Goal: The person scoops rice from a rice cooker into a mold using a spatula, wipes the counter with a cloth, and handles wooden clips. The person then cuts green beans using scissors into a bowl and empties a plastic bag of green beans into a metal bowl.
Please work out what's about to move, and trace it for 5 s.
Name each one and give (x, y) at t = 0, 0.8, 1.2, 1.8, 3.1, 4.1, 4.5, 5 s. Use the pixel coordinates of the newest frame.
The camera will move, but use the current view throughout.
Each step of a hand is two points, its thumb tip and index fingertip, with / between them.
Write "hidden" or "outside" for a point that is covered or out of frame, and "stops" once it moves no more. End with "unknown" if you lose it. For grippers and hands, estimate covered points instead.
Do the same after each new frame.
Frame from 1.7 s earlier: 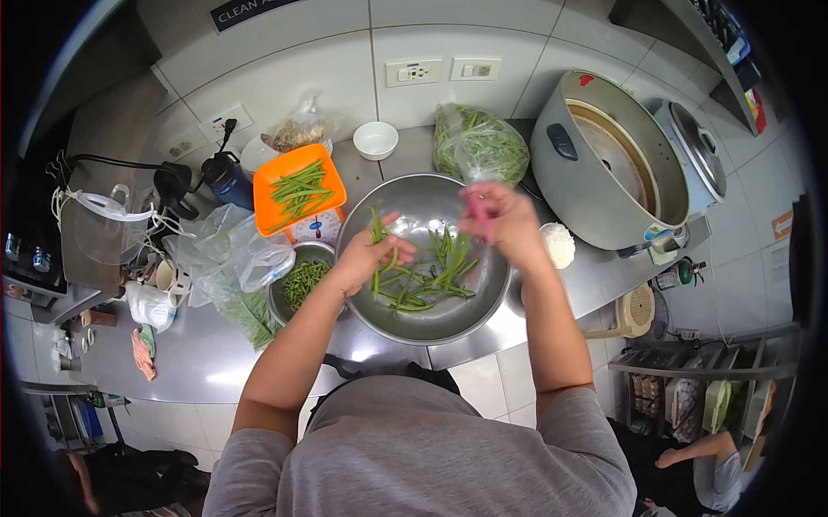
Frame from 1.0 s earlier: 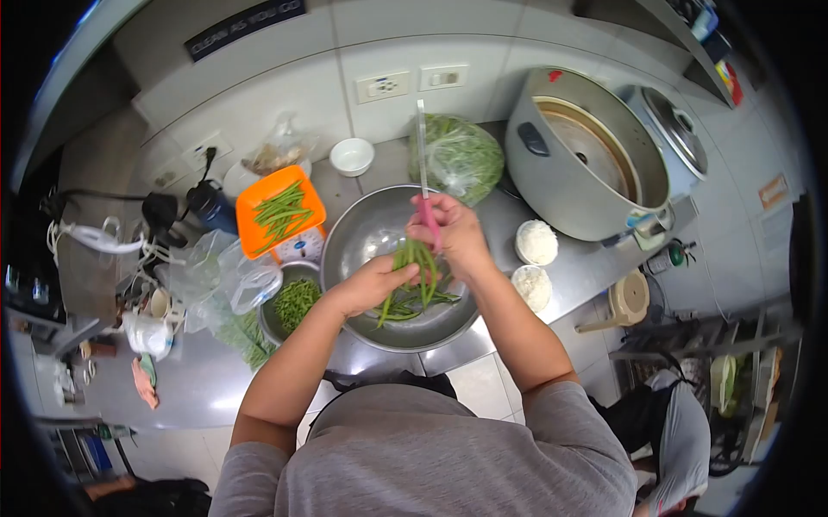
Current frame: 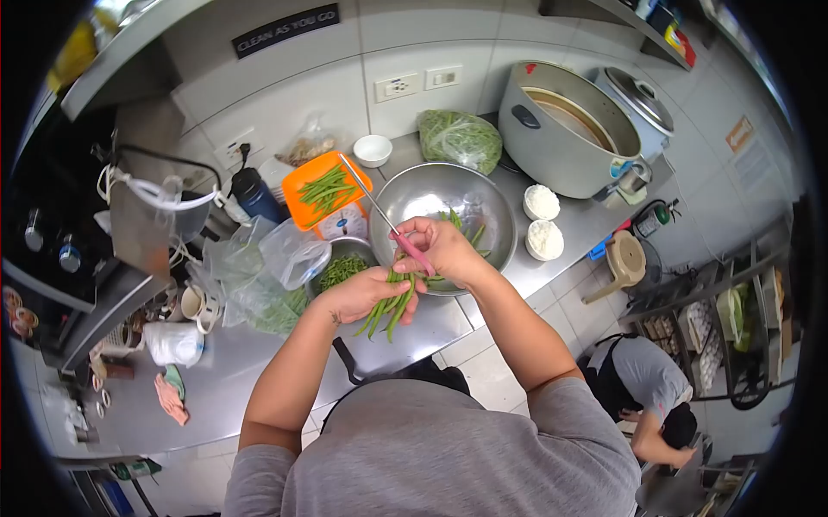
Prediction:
pink-handled scissors: (389, 226) (358, 232) (361, 222) (350, 240) (382, 310) (379, 310) (384, 311) (361, 311)
bunch of green beans: (392, 302) (367, 303) (373, 300) (371, 312) (330, 320) (325, 319) (325, 282) (325, 293)
left hand: (410, 282)/(423, 286) (377, 279)/(391, 285) (379, 280)/(397, 285) (382, 299)/(393, 312) (359, 308)/(365, 320) (360, 302)/(363, 315) (326, 253)/(334, 254) (306, 274)/(303, 269)
right hand: (398, 268)/(394, 236) (366, 270)/(363, 240) (368, 262)/(362, 232) (364, 276)/(359, 251) (395, 337)/(393, 323) (388, 327)/(390, 325) (387, 336)/(388, 331) (357, 329)/(358, 329)

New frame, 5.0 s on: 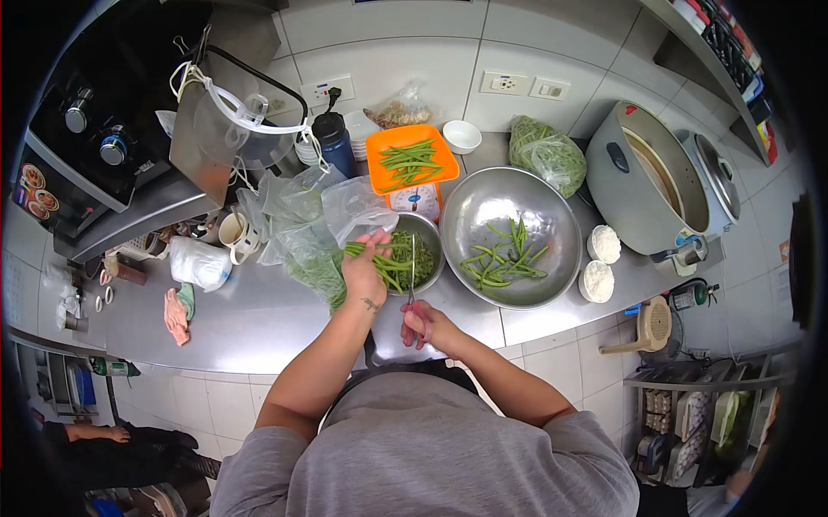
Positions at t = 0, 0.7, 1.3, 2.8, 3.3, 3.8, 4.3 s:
pink-handled scissors: (411, 295) (425, 306) (398, 296) (601, 295) (605, 291) (607, 251) (543, 188)
bunch of green beans: (379, 264) (380, 255) (375, 234) hidden hidden hidden hidden
bunch of green beans: hidden hidden hidden hidden (505, 233) (534, 230) (498, 237)
left hand: (366, 239)/(364, 233) (368, 233)/(367, 227) (346, 226)/(346, 217) (521, 243)/(526, 245) (521, 267)/(522, 260) (548, 219)/(546, 216) (508, 231)/(510, 232)
right hand: (404, 312)/(400, 310) (409, 325)/(423, 322) (398, 308)/(380, 315) (587, 317)/(581, 303) (595, 310)/(588, 298) (585, 262)/(596, 243) (518, 218)/(526, 194)

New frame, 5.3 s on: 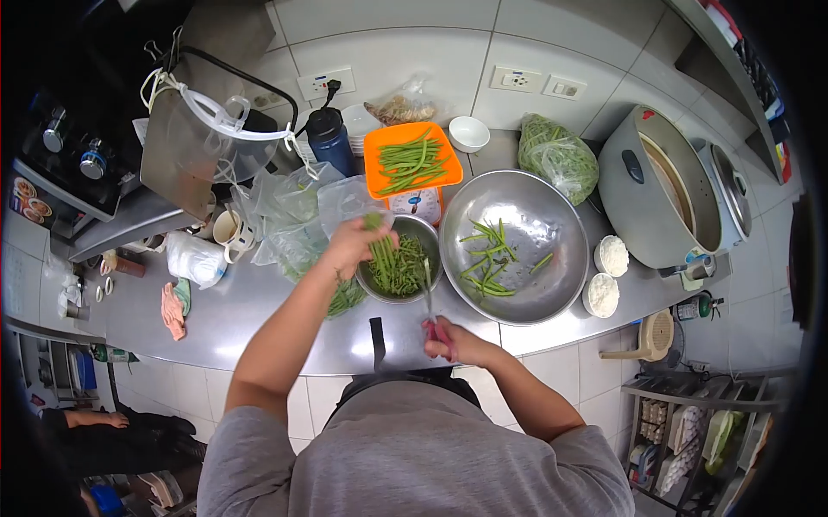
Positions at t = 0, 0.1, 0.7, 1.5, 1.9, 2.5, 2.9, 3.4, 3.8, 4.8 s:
pink-handled scissors: (431, 311) (410, 320) (419, 306) (412, 328) (419, 322) (421, 319) (461, 326) (597, 318) (606, 310) (581, 209)
bunch of green beans: (382, 252) (373, 236) (368, 267) (368, 261) (363, 258) (367, 249) hidden hidden hidden hidden
bunch of green beans: hidden hidden hidden hidden hidden hidden hidden hidden (501, 237) (543, 230)
left hand: (389, 236)/(391, 236) (363, 214)/(363, 211) (364, 251)/(363, 249) (361, 246)/(359, 243) (351, 242)/(352, 240) (352, 230)/(358, 228) (465, 165)/(461, 133) (503, 233)/(503, 232) (499, 244)/(491, 230) (537, 236)/(527, 233)
right hand: (420, 346)/(424, 328) (404, 354)/(409, 331) (403, 329)/(415, 328) (401, 349)/(413, 353) (406, 345)/(416, 349) (409, 340)/(419, 344) (455, 363)/(457, 350) (581, 340)/(579, 329) (592, 331)/(590, 321) (557, 222)/(567, 204)

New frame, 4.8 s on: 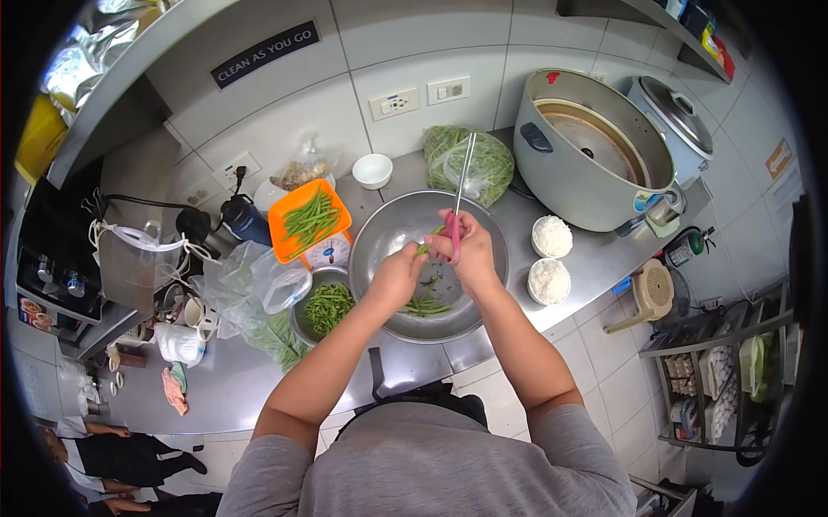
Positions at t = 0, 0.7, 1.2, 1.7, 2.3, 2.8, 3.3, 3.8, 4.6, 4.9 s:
pink-handled scissors: (457, 211) (414, 251) (350, 350) (336, 357) (353, 352) (371, 351) (358, 351) (354, 347) (352, 356) (438, 343)
bunch of green beans: (426, 246) (371, 286) (312, 349) (293, 318) (296, 314) (324, 291) (319, 293) (305, 303) (302, 225) hidden
left hand: (424, 253)/(417, 252) (370, 280)/(373, 279) (320, 335)/(322, 337) (291, 313)/(291, 312) (291, 304)/(293, 302) (321, 294)/(317, 286) (320, 293)/(316, 288) (315, 307)/(319, 299) (297, 225)/(288, 212) (391, 247)/(386, 243)
right hand: (428, 235)/(444, 211) (390, 295)/(406, 265) (350, 378)/(361, 368) (327, 387)/(341, 373) (343, 377)/(356, 368) (363, 384)/(371, 369) (350, 381)/(361, 368) (342, 367)/(357, 366) (349, 383)/(361, 376) (422, 385)/(424, 359)

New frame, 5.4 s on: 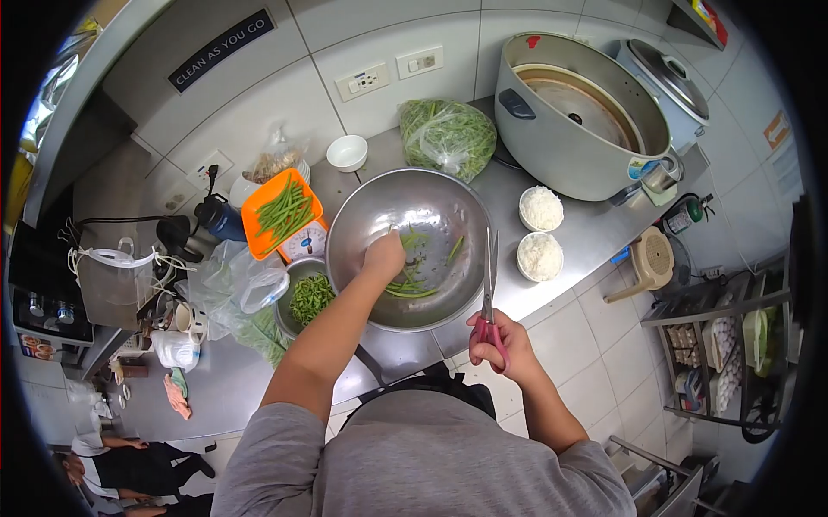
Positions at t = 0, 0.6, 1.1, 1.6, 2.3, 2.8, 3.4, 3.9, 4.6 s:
pink-handled scissors: (488, 310) (416, 213) (302, 268) (280, 266) (293, 262) (306, 260) (296, 267) (295, 282) (297, 324)
bunch of green beans: (409, 242) (389, 223) (311, 308) (297, 327) (311, 327) (325, 312) (308, 317) (312, 334) hidden
left hand: (401, 248)/(392, 241) (390, 230)/(381, 199) (319, 329)/(281, 277) (302, 349)/(301, 325) (308, 346)/(327, 330) (318, 326)/(316, 314) (300, 327)/(282, 302) (305, 344)/(266, 311) (301, 372)/(302, 373)
right hand: (469, 347)/(470, 320) (394, 236)/(403, 193) (310, 320)/(298, 280) (285, 313)/(277, 273) (295, 311)/(287, 269) (309, 308)/(304, 272) (298, 316)/(293, 275) (297, 331)/(291, 289) (293, 366)/(296, 329)

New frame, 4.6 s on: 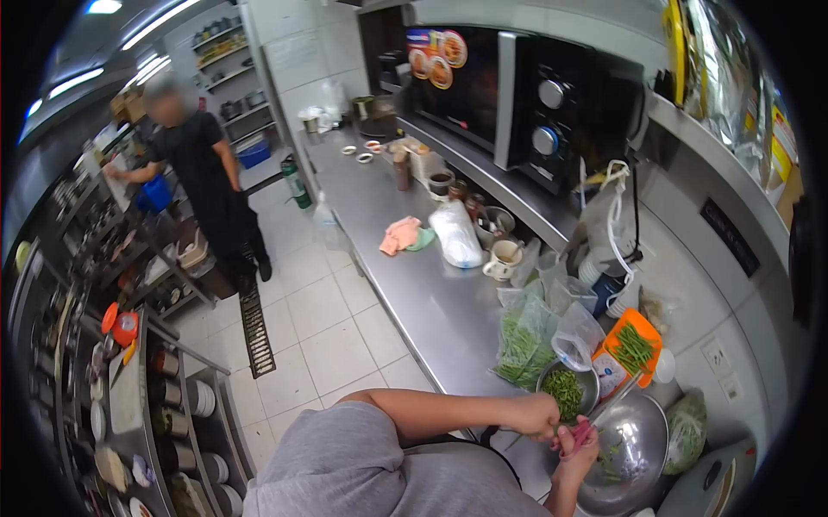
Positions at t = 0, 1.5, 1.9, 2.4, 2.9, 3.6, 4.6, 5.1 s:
pink-handled scissors: (594, 419) (548, 422) (554, 424) (587, 477) outside outside outside (617, 500)
bunch of green beans: hidden hidden hidden hidden hidden (619, 456) (615, 463) (582, 471)
left hand: (548, 427)/(544, 426) (559, 368)/(562, 366) (558, 370)/(560, 368) (655, 402)/(664, 388) (609, 439)/(609, 434) (612, 455)/(617, 450) (612, 471)/(611, 470) (582, 475)/(580, 479)
right hand: (559, 424)/(580, 412) (532, 426)/(530, 430) (539, 427)/(535, 434) (564, 484)/(577, 474) outside outside (583, 512)/(597, 515) (599, 485)/(617, 488)

